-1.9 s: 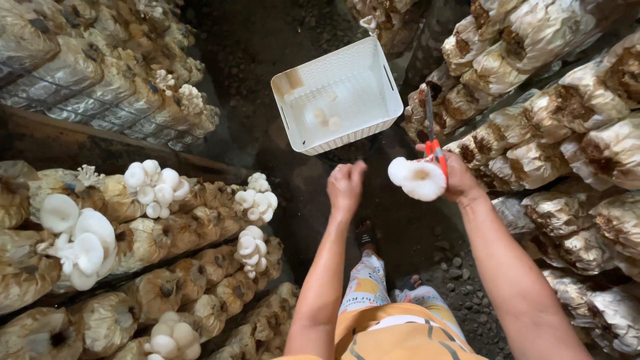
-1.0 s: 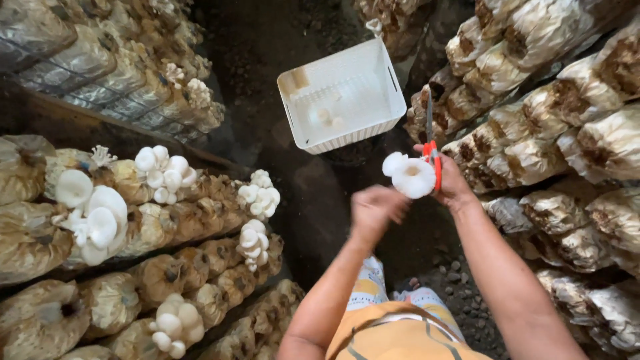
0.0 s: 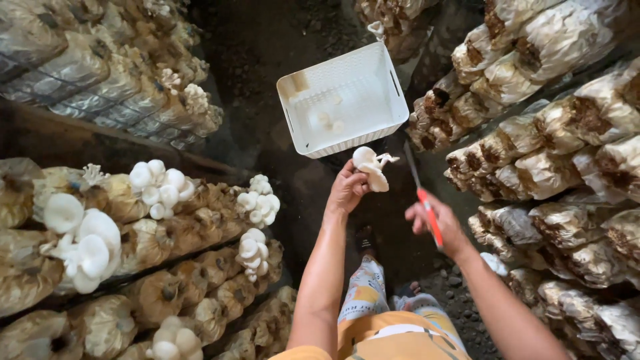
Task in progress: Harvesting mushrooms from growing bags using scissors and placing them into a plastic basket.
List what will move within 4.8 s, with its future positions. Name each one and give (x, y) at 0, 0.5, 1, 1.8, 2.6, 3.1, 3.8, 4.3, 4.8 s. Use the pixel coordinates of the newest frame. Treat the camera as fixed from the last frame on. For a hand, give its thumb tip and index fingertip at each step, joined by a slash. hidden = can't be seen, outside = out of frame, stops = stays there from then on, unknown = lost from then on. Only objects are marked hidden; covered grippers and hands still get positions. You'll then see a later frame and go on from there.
red-handled scissors: (421, 192) (399, 194) (377, 177) (379, 177) (412, 202) (514, 312) outside outside outside
white oyster mushroom with side cap: (371, 168) (373, 174) (354, 166) (348, 166) hidden hidden hidden hidden hidden
left hand: (368, 176)/(363, 159) (370, 180)/(370, 162) (353, 170)/(354, 158) (348, 170)/(348, 163) (370, 156)/(398, 162) outside outside outside outside
right hand: (414, 205)/(413, 190) (392, 201)/(395, 213) (368, 181)/(382, 194) (372, 183)/(375, 189) (412, 210)/(416, 181) (500, 332)/(508, 306) outside outside outside

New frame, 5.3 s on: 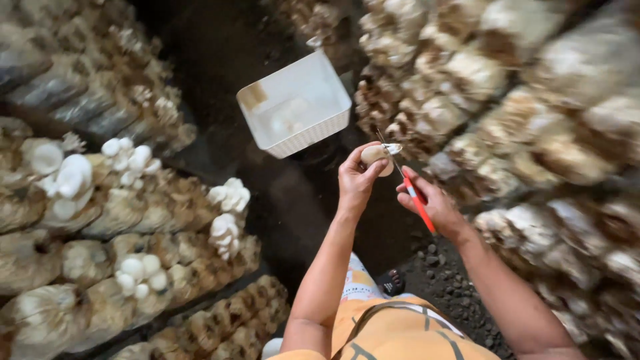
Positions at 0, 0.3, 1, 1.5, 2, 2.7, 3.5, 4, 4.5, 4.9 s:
red-handled scissors: (406, 181) (355, 167) (323, 157) (351, 181) (425, 271) (465, 304) (409, 226) (336, 177) (321, 160) (332, 155)
white oyster mushroom cluster: (379, 158) (335, 156) (312, 162) (280, 126) hidden hidden hidden hidden hidden hidden
small white oyster mushroom cluster: (440, 220) (440, 220) (440, 220) (440, 220) (440, 220) (444, 222) (389, 201) (320, 171) (302, 161) (291, 123)
left hand: (388, 160)/(377, 143) (339, 154)/(331, 146) (315, 156)/(309, 156) (289, 126)/(280, 132) (400, 205)/(389, 202) (445, 221)/(440, 219) (399, 208)/(389, 197) (332, 176)/(325, 171) (311, 163)/(304, 161) (292, 133)/(275, 134)
right hand: (398, 198)/(403, 171) (347, 176)/(353, 169) (316, 164)/(322, 165) (343, 186)/(353, 184) (416, 280)/(427, 269) (456, 312)/(466, 304) (400, 233)/(414, 225) (331, 183)/(337, 183) (315, 164)/(321, 165) (327, 162)/(332, 161)

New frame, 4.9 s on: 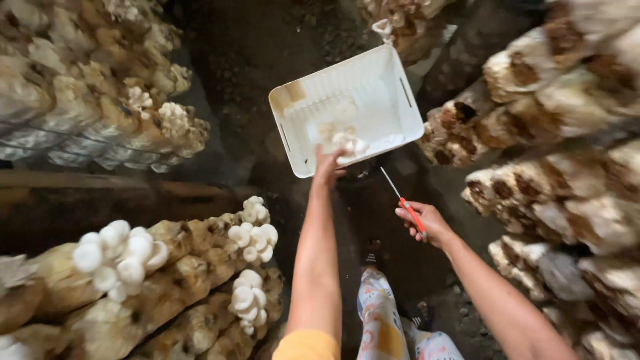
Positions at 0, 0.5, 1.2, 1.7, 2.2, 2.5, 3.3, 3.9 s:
red-handled scissors: (403, 202) (456, 211) outside outside outside outside outside (418, 327)
left hand: (345, 154)/(320, 147) (404, 186)/(428, 194) (529, 195)/(526, 190) outside outside outside (424, 312)/(412, 294) outside
right hand: (397, 214)/(400, 207) (444, 231)/(457, 202) outside/(593, 358) outside outside outside outside (436, 343)/(410, 319)

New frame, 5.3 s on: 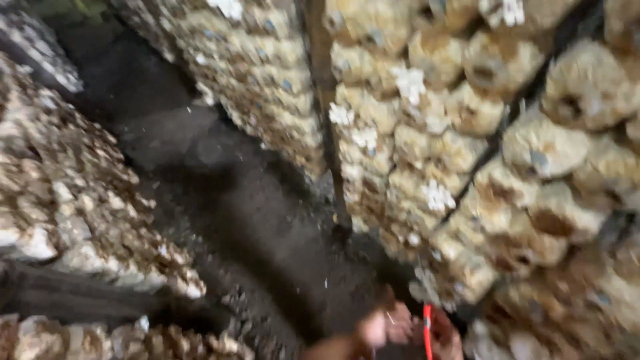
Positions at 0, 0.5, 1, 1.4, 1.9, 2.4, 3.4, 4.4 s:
red-handled scissors: (427, 315) outside outside outside (482, 350) (433, 279) (417, 249) (419, 250)
tiny white mushroom: (413, 239) (413, 239) (413, 239) (413, 239) (413, 239) (408, 225) (403, 227) (403, 227)
left hand: (388, 288)/(388, 313) (376, 332)/(381, 320) (367, 340)/(361, 337) (394, 320)/(391, 324) (404, 251)/(393, 249) (404, 232)/(403, 225) (404, 234)/(401, 231) (402, 243)/(400, 237)
right hand: (422, 328)/(430, 303) outside outside outside outside/(479, 347) (426, 281)/(431, 285) (413, 246)/(410, 267) (414, 248)/(413, 269)

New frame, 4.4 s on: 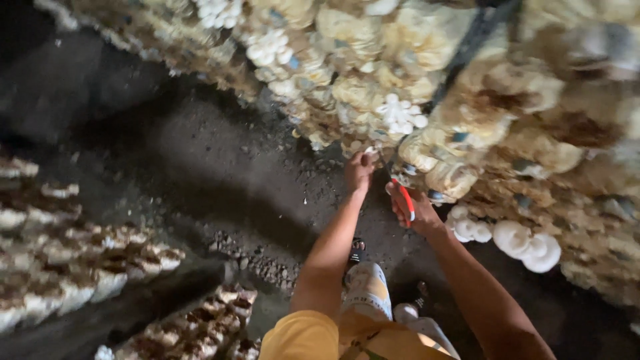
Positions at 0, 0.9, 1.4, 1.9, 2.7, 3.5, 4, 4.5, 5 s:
red-handled scissors: (394, 184) (466, 292) outside (559, 354) (591, 278) outside outside outside outside
tiny white mushroom: (370, 152) (430, 245) hidden hidden hidden hidden hidden hidden hidden
large-capped oyster mushroom cluster: (527, 245) (527, 245) (527, 245) (527, 245) (526, 233) (554, 313) outside outside outside
left hand: (374, 162)/(369, 156) (422, 235)/(422, 230) outside (477, 229)/(477, 229) (522, 218)/(503, 207) (540, 300)/(537, 294) outside outside outside
right hand: (388, 184)/(391, 207) (455, 307)/(454, 305) outside outside (593, 294)/(592, 275) outside outside outside outside

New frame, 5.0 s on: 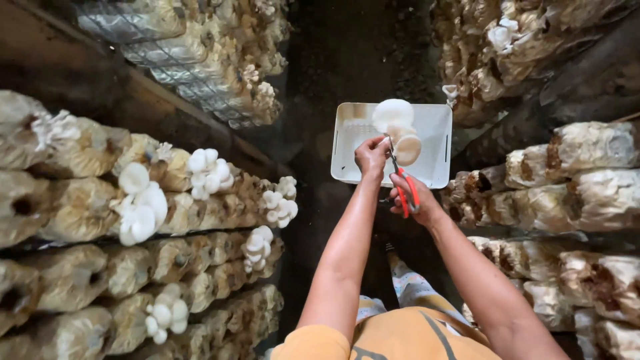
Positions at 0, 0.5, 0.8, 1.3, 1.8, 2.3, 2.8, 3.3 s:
red-handled scissors: (398, 173) (415, 168) (417, 167) (431, 166) (443, 173) (438, 193) (347, 228) (303, 294)
large-capped oyster mushroom cluster: (398, 130) (400, 139) (404, 137) (413, 133) (399, 133) (399, 133) hidden hidden
left hand: (390, 140)/(384, 137) (397, 142)/(393, 142) (401, 149)/(398, 149) (408, 146)/(406, 147) (405, 164)/(406, 163) (388, 198)/(393, 191) (317, 281)/(321, 285) outside
right hand: (390, 173)/(391, 177) (404, 175)/(410, 182) (408, 170)/(413, 181) (422, 172)/(424, 174) (432, 178)/(436, 179) (427, 198)/(434, 196) (352, 246)/(348, 227) (318, 298)/(315, 293)

